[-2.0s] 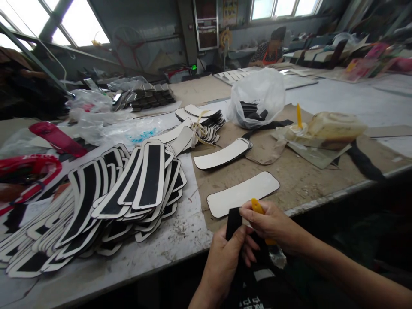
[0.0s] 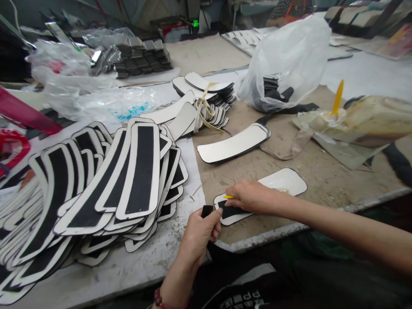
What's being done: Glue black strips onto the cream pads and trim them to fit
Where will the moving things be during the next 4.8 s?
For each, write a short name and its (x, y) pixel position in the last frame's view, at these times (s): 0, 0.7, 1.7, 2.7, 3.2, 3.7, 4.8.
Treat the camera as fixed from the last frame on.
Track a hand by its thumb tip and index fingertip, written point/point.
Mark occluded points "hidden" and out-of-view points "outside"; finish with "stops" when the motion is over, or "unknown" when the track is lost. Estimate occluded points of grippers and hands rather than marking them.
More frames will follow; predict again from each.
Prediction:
yellow-handled glue brush: (236, 197) (300, 176) (302, 175) (311, 168) (334, 207) (334, 239) (308, 255)
cream pad: (261, 195) (255, 198) (254, 197) (259, 198) (262, 210) (264, 236) (235, 234)
black strip: (245, 206) (257, 199) (255, 198) (260, 198) (262, 211) (264, 237) (235, 233)
bunch of black strips: (207, 212) (212, 213) (216, 212) (215, 214) (198, 229) (187, 251) (205, 273)
left hand: (223, 208)/(218, 222) (225, 208)/(221, 223) (230, 207)/(224, 223) (229, 208)/(224, 221) (214, 222)/(208, 229) (204, 241)/(199, 244) (188, 227)/(180, 213)
right hand: (228, 204)/(231, 202) (284, 179)/(291, 183) (274, 178)/(278, 177) (292, 167)/(304, 177) (296, 189)/(310, 193) (307, 208)/(317, 218) (277, 223)/(276, 232)

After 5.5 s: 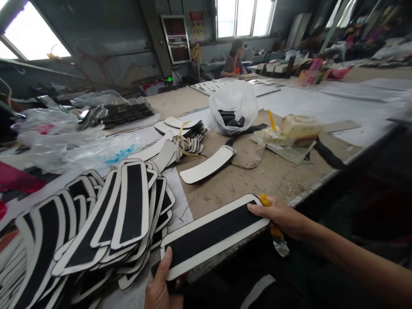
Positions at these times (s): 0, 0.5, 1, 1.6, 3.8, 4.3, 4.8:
yellow-handled glue brush: (274, 227) (256, 169) (234, 147) (258, 148) (284, 115) (281, 124) (315, 126)
cream pad: (214, 236) (153, 221) (91, 207) stops
black strip: (214, 236) (153, 221) (92, 207) stops
bunch of black strips: (161, 275) (171, 232) (179, 202) hidden hidden hidden (188, 230)
stack of cream pads: (208, 167) (208, 167) (209, 170) (216, 176) hidden hidden (228, 201)
right hand: (250, 208)/(258, 216) (234, 155)/(237, 168) (224, 150)/(235, 152) (245, 161)/(247, 158) (275, 112)/(277, 117) (275, 126)/(275, 127) (307, 117)/(307, 122)

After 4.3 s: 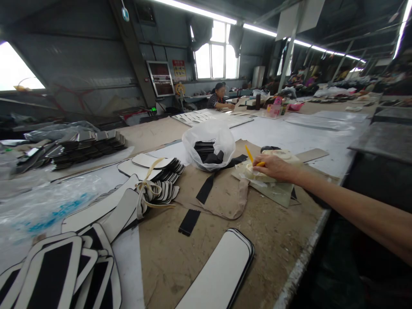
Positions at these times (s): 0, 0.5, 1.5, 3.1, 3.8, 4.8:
yellow-handled glue brush: (260, 165) (296, 170) (233, 281) outside outside outside
right hand: (254, 168)/(255, 168) (286, 161)/(286, 163) (225, 276)/(232, 273) outside outside outside

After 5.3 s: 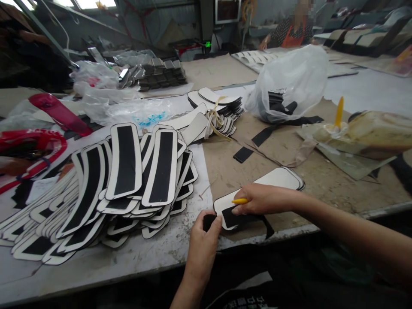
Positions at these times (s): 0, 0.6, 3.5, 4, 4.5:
yellow-handled glue brush: (243, 201) (234, 199) (321, 175) (356, 200) (357, 214)
cream pad: (257, 195) (257, 195) (251, 209) (261, 218) (269, 222)
black strip: (251, 217) (247, 212) (249, 211) (258, 218) (266, 222)
right hand: (236, 215)/(249, 214) (230, 209)/(236, 212) (299, 179)/(309, 187) (316, 191)/(322, 198) (320, 200)/(320, 207)

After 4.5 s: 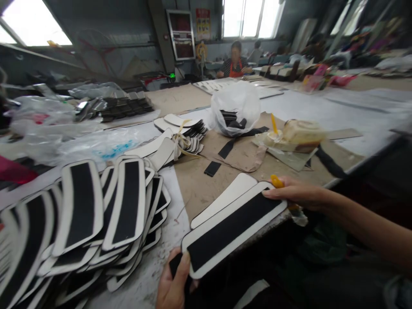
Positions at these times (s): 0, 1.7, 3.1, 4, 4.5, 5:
yellow-handled glue brush: (289, 201) (283, 213) (286, 209) (279, 219) (271, 226) (267, 220)
bunch of black strips: hidden (171, 273) (169, 273) (164, 282) (162, 288) (159, 283)
cream pad: (233, 228) (228, 236) (223, 238) (235, 231) (228, 239) (221, 241)
black strip: (233, 228) (228, 235) (223, 238) (235, 230) (228, 239) (221, 240)
right hand: (265, 196)/(269, 202) (261, 210)/(265, 211) (258, 205)/(270, 211) (260, 205)/(264, 214) (257, 213)/(262, 217) (251, 207)/(261, 215)

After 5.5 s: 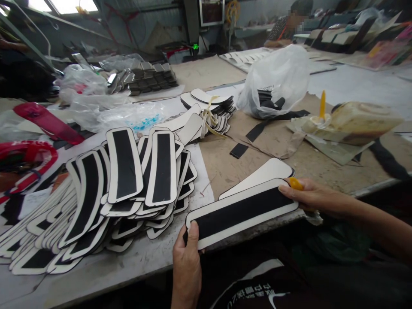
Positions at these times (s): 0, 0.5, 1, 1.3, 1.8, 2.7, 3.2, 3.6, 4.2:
yellow-handled glue brush: (304, 199) (299, 176) (264, 228) (264, 228) (264, 228) (264, 228) (325, 195) (314, 184) (339, 197)
bunch of black strips: (185, 237) (197, 229) (201, 228) (202, 230) (201, 231) (201, 231) (199, 233) (197, 234) (196, 235)
cream pad: (242, 214) (243, 204) (239, 203) (239, 203) (239, 203) (237, 205) (242, 209) (240, 212) (247, 211)
black strip: (242, 214) (243, 204) (239, 203) (239, 203) (239, 203) (237, 205) (242, 209) (240, 212) (247, 211)
left hand: (195, 222)/(198, 218) (203, 216)/(208, 216) (208, 214)/(214, 219) (208, 214)/(214, 218) (207, 216)/(213, 221) (208, 216)/(211, 219) (208, 217)/(210, 219) unknown
right hand: (278, 187)/(287, 200) (283, 179)/(286, 185) (234, 231)/(220, 219) (243, 221)/(228, 211) (247, 214)/(232, 204) (277, 194)/(259, 184) (279, 180)/(285, 185) (279, 186)/(290, 191) (286, 184)/(293, 190)

